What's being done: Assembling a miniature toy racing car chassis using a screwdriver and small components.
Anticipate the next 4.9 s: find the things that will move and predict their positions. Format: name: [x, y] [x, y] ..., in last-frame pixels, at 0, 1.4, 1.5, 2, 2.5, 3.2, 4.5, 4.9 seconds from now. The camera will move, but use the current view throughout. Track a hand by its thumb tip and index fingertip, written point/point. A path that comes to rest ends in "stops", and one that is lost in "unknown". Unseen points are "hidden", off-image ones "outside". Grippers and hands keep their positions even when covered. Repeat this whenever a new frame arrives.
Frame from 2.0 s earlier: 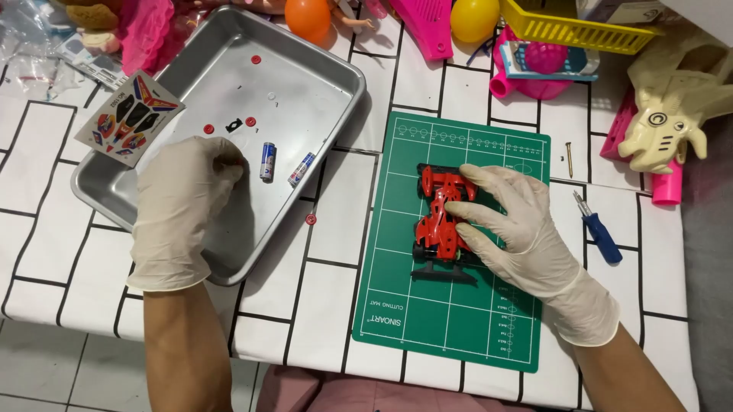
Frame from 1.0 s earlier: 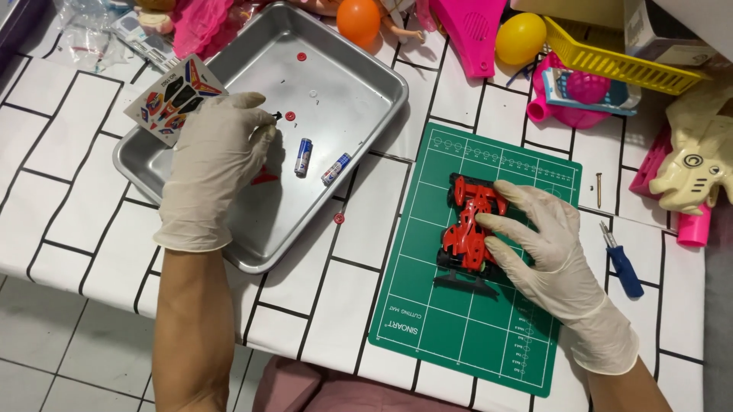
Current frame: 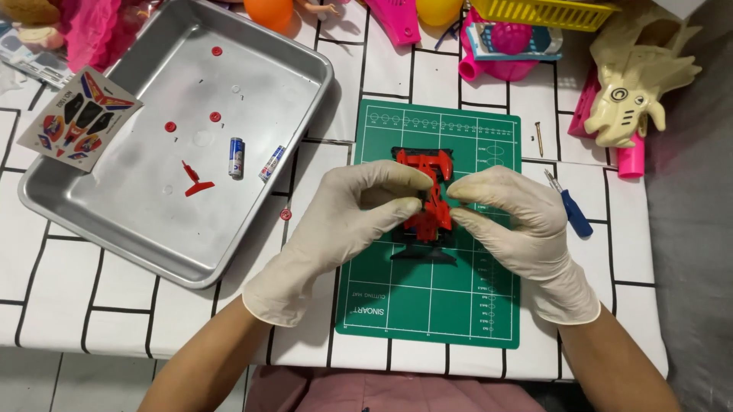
left hand: [421, 205]/[428, 185] [423, 219]/[427, 205] stops
right hand: [447, 208]/[453, 196] [420, 252]/[427, 245] [419, 249]/[424, 244] [429, 235]/[419, 248] [429, 227]/[420, 243] [426, 237]/[427, 251] [430, 240]/[434, 252] [433, 246]/[442, 250]

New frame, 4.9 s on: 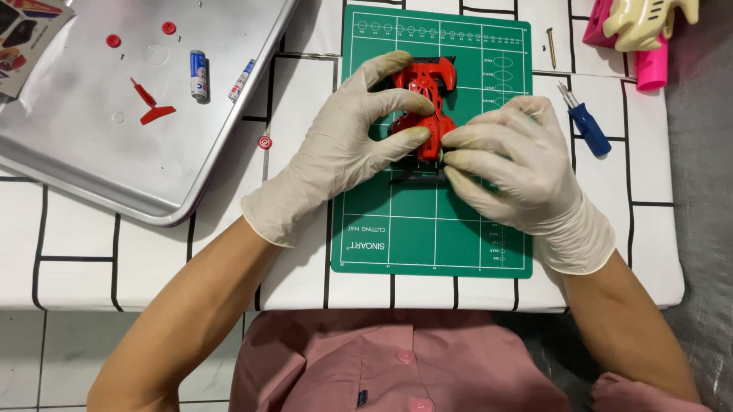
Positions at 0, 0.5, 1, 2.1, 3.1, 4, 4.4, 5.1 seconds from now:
red T-shaped spoiler piece: [153, 108] [153, 108] [156, 111] [440, 142] [434, 155] [431, 154] stops
left hand: [426, 132]/[432, 113] [308, 60]/[312, 46] [148, 100]/[122, 57] [446, 120]/[451, 114] [424, 160]/[434, 110] stops
right hand: [439, 158]/[450, 161] [441, 87]/[438, 70] [452, 84]/[453, 71] [438, 151]/[450, 135] [441, 169]/[437, 132] [439, 167]/[435, 125] [430, 163]/[432, 133] [434, 156]/[432, 140]

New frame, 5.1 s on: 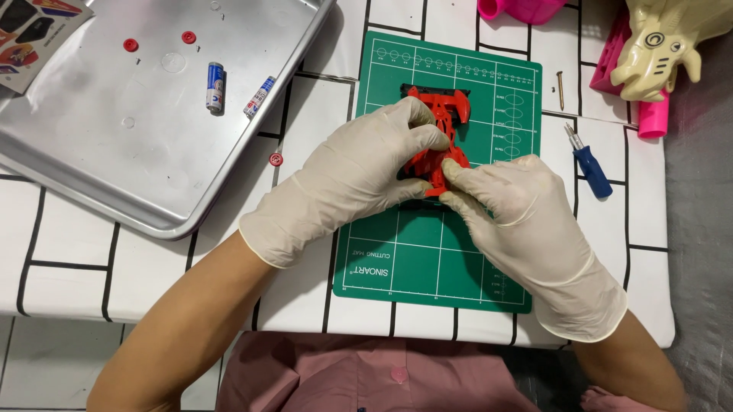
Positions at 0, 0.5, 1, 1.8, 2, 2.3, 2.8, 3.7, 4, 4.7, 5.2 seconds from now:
small red roller: [275, 159] [275, 159] [275, 159] [275, 159] [275, 159] [275, 159] [280, 156] [404, 204] stops
left hand: [430, 190]/[444, 144] [430, 191]/[444, 145] [429, 189]/[445, 144] [429, 184]/[450, 159] [411, 159]/[443, 124] [327, 118]/[330, 109] [252, 159]/[266, 155] [397, 208]/[412, 196] [401, 207]/[411, 204] [400, 215]/[413, 210] [152, 25]/[161, 13]
right hand: [444, 189]/[443, 174] [445, 189]/[443, 174] [441, 187]/[444, 178] [467, 155]/[462, 142] [472, 146]/[472, 131] [479, 139]/[476, 124] [483, 139]/[479, 123] [479, 141]/[472, 127] [472, 144]/[470, 131] [471, 145]/[469, 132] [476, 142]/[472, 129]

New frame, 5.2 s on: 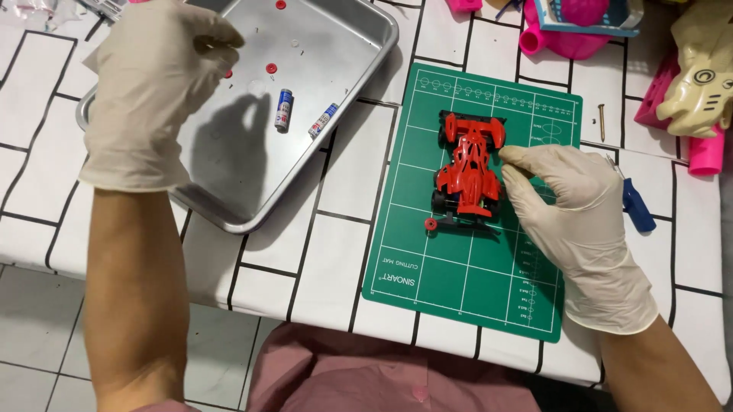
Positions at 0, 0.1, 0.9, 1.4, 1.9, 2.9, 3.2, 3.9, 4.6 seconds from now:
small red roller: [228, 74] [228, 74] [377, 91] [448, 99] [450, 111] stops
small red roller: [271, 68] [271, 68] [271, 68] [271, 68] [271, 68] hidden hidden [412, 51] [521, 118]
left hand: [235, 55]/[243, 46] [212, 62]/[226, 60] [233, 47]/[234, 43] [436, 95]/[458, 87] [442, 115]/[452, 101] [311, 42]/[323, 30] [273, 76]/[270, 67] [412, 54]/[415, 43] [514, 119]/[520, 108]
right hand: [506, 165]/[502, 152] [506, 165]/[503, 152] [514, 165]/[509, 151] [507, 168]/[505, 154] [499, 169]/[496, 157] [505, 170]/[504, 159] [501, 170]/[500, 157] [536, 151]/[535, 133] [511, 121]/[539, 91]

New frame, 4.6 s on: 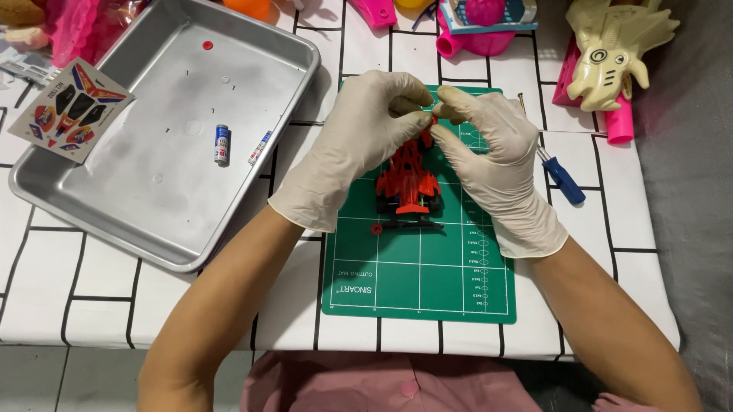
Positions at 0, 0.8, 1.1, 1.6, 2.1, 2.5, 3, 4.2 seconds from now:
left hand: [432, 119]/[435, 108] [236, 37]/[230, 29] [210, 55]/[212, 40] [199, 55]/[203, 43] [209, 51]/[213, 47] [209, 54]/[215, 45] [209, 47]/[214, 42] [412, 166]/[422, 144]
right hand: [428, 121]/[441, 92] [433, 116]/[438, 85] [436, 118]/[434, 88] [445, 117]/[428, 87] [444, 110]/[427, 82] [446, 111]/[425, 80] [468, 106]/[429, 76] [429, 190]/[429, 141]

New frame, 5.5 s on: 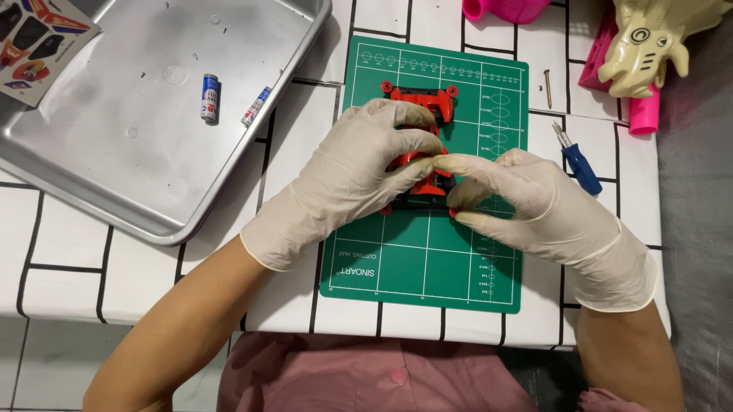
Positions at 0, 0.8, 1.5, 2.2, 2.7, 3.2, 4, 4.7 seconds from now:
blue-handled screwdriver: [578, 164] [578, 164] [578, 164] [578, 164] [581, 161] [572, 127] [498, 157] [495, 158]
tiny dark screw: [195, 56] [195, 56] [195, 56] hidden hidden hidden [446, 156] [447, 158]
left hand: [438, 162]/[442, 149] [436, 163]/[440, 151] [436, 164]/[441, 149] [198, 37]/[192, 33] [181, 62]/[194, 49] [389, 94]/[395, 81] [441, 168]/[445, 132] [444, 170]/[448, 135]
right hand: [454, 218]/[437, 164] [456, 217]/[435, 166] [451, 222]/[432, 159] [568, 170]/[584, 135] [568, 181]/[579, 161] [564, 141]/[570, 109] [493, 156]/[492, 135] [491, 157]/[492, 136]

